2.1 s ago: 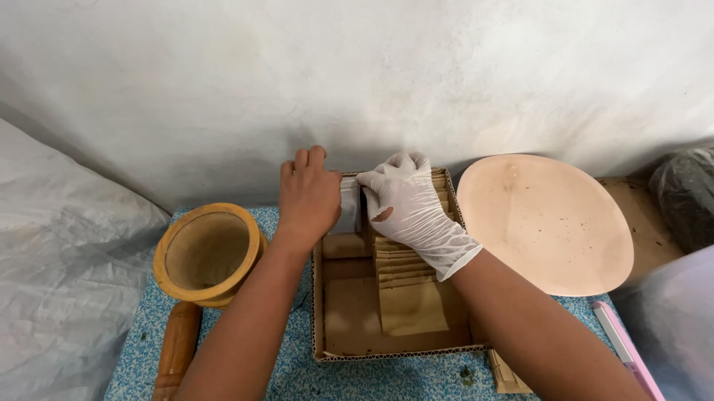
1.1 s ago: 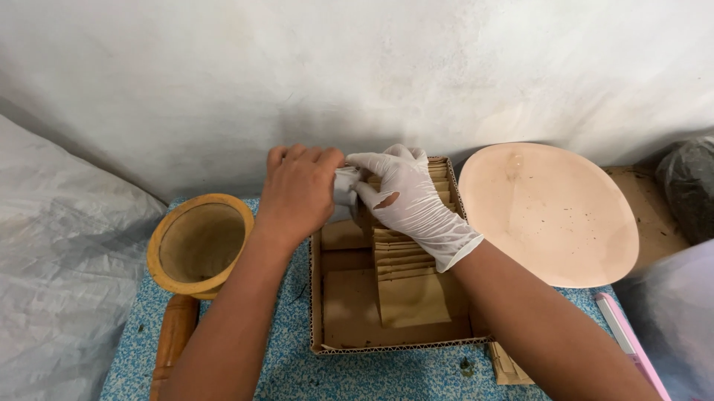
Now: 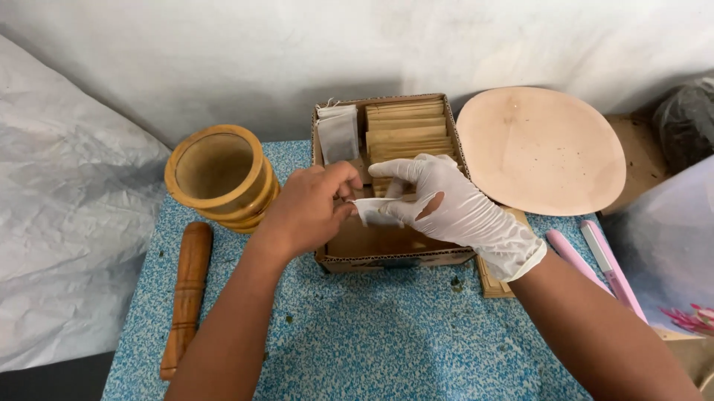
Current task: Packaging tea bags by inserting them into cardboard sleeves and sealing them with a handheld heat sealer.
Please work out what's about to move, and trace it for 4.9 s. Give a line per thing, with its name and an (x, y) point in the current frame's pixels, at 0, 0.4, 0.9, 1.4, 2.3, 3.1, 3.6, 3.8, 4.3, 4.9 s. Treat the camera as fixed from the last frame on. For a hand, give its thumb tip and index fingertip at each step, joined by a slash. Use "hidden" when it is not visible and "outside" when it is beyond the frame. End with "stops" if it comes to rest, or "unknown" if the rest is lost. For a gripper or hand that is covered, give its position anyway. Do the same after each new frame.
pink handheld heat sealer: (605, 277) (605, 277) (605, 277) (605, 277) (605, 277) (605, 277) (605, 277) (605, 277) (611, 282) (559, 216)
left hand: (352, 212)/(355, 191) (348, 211)/(355, 180) (354, 218)/(356, 185) (362, 216)/(363, 185) (376, 216)/(367, 181) (438, 215)/(437, 179) (576, 275)/(593, 229) (591, 285)/(610, 230) (580, 282)/(591, 247) (504, 245)/(526, 209)
right hand: (384, 206)/(371, 177) (379, 199)/(364, 169) (383, 209)/(372, 174) (388, 210)/(381, 178) (384, 203)/(384, 178) (445, 206)/(448, 173) (611, 231)/(611, 206) (623, 254)/(622, 225) (578, 279)/(607, 249) (527, 226)/(558, 183)

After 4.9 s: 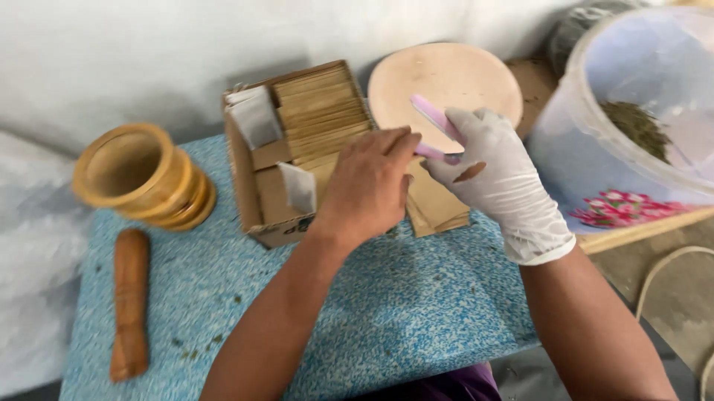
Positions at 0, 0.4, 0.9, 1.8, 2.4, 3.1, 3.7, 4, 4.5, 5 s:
white filled tea bag: (299, 188) (299, 188) (299, 188) (302, 178) (302, 177) (297, 176) (295, 170) (285, 166) (288, 171) (287, 176)
pink handheld heat sealer: (453, 145) (345, 126) (336, 146) (336, 146) (327, 151) (315, 150) (314, 145) (308, 139) stops
left hand: (407, 179)/(417, 142) (273, 175)/(263, 155) (280, 184)/(267, 166) (285, 167)/(283, 163) (290, 170)/(269, 149) (288, 170)/(280, 166) (289, 159)/(276, 139) (272, 144)/(272, 136) (276, 143)/(279, 130) (284, 148)/(269, 125)
right hand: (431, 161)/(449, 117) (339, 143)/(322, 98) (328, 152)/(311, 129) (333, 153)/(313, 127) (326, 154)/(310, 139) (312, 158)/(294, 139) (311, 150)/(296, 133) (307, 145)/(292, 111) (305, 148)/(291, 108) (306, 158)/(288, 115)

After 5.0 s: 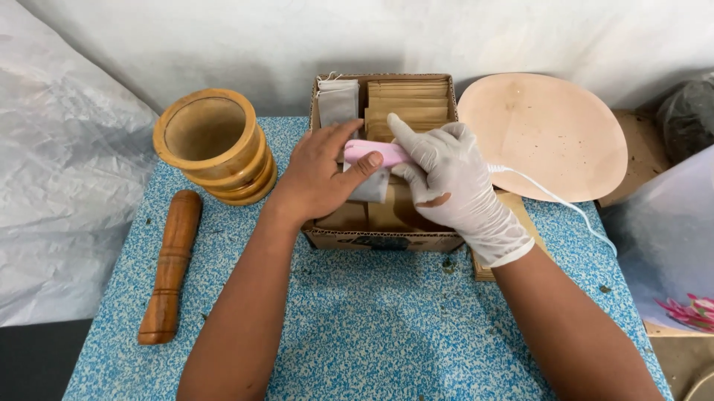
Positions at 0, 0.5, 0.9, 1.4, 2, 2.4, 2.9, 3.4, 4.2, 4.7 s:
left hand: (382, 154)/(363, 123) (384, 163)/(365, 114) (365, 142)/(364, 135) (364, 141)/(365, 145) (366, 145)/(365, 144) (364, 146)/(365, 141) stops
right hand: (393, 168)/(392, 119) (399, 159)/(397, 114) (391, 152)/(390, 108) (393, 154)/(388, 115) (397, 156)/(389, 115) (397, 153)/(388, 115) (391, 153)/(389, 120) (390, 155)/(391, 131) stops

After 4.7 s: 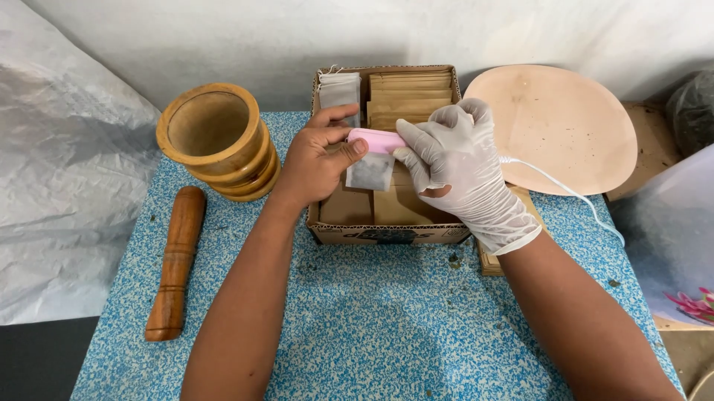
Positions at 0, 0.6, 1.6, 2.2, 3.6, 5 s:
white filled tea bag: (370, 168) (371, 169) (377, 172) (377, 198) (374, 208) (374, 208)
pink handheld heat sealer: (403, 144) (402, 143) (415, 150) (412, 165) (622, 255) hidden
brown paper sleeve: (513, 219) (513, 219) (513, 219) (513, 219) (513, 219) (448, 89)
left hand: (370, 143)/(370, 131) (369, 144)/(371, 130) (376, 152)/(377, 143) (378, 175)/(369, 134) (577, 219)/(599, 202) (426, 77)/(411, 57)
right hand: (393, 149)/(394, 127) (393, 150)/(395, 126) (401, 157)/(405, 131) (400, 174)/(401, 149) (590, 263)/(621, 232) (501, 168)/(517, 105)

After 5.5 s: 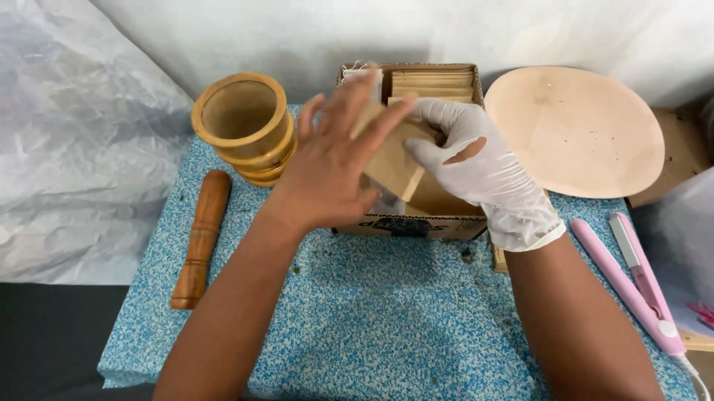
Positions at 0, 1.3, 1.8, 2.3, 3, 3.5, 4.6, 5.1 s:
brown paper sleeve: (390, 156) (393, 151) (389, 152) (390, 153) (384, 156) (389, 144) (393, 139) (391, 137)
left hand: (374, 191)/(410, 100) (410, 187)/(389, 98) (410, 180)/(401, 125) (414, 183)/(399, 131) (403, 178)/(381, 132) (403, 182)/(376, 98) (404, 183)/(377, 107) (412, 180)/(377, 104)
right hand: (413, 140)/(388, 110) (401, 148)/(405, 88) (394, 138)/(410, 96) (390, 141)/(410, 98) (392, 148)/(394, 87) (399, 132)/(413, 81) (403, 128)/(410, 78) (399, 132)/(424, 68)

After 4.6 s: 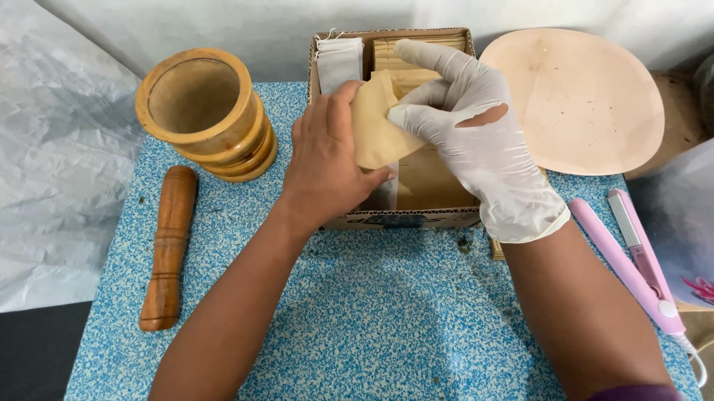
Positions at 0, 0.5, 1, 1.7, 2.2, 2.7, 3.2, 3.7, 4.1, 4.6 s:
white filled tea bag: (385, 193) (385, 193) (385, 193) (385, 193) (385, 193) (385, 193) (385, 193) (376, 186) (398, 130) (418, 76)
brown paper sleeve: (380, 123) (378, 121) (375, 121) (374, 126) (373, 135) (375, 136) (360, 137) (345, 124) (356, 131) (362, 136)
left hand: (395, 173)/(360, 86) (405, 170)/(361, 83) (405, 177)/(357, 89) (409, 175)/(360, 91) (397, 191)/(377, 93) (397, 190)/(367, 98) (391, 170)/(363, 105) (375, 144)/(332, 92) (390, 164)/(346, 98) (395, 169)/(353, 104)
right hand: (393, 113)/(399, 50) (388, 117)/(414, 36) (395, 113)/(411, 19) (396, 113)/(399, 30) (423, 125)/(403, 18) (415, 142)/(413, 15) (389, 115)/(394, 29) (384, 160)/(374, 83) (424, 118)/(408, 121) (458, 58)/outside

